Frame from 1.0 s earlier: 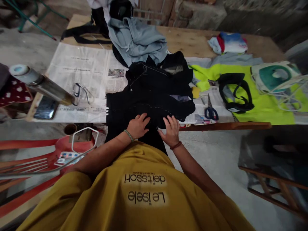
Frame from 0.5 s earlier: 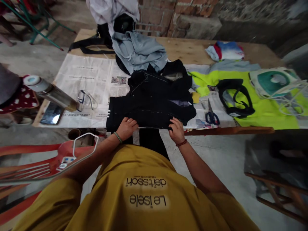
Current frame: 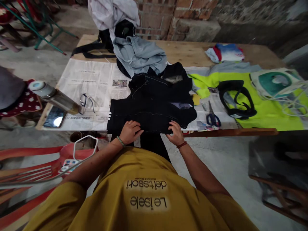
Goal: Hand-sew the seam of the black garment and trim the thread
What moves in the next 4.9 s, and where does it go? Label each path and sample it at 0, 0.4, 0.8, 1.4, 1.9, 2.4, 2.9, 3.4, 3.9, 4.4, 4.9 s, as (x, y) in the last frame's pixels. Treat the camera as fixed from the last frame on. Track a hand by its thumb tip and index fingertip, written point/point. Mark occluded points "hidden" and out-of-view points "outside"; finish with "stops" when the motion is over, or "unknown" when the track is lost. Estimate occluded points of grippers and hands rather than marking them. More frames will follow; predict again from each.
left hand: (143, 131)/(140, 131) (153, 131)/(153, 130) (152, 131)/(154, 131) (153, 133)/(154, 133) (152, 131)/(150, 132) (154, 130)/(153, 131) (154, 130)/(154, 131) (151, 129)/(152, 130) stops

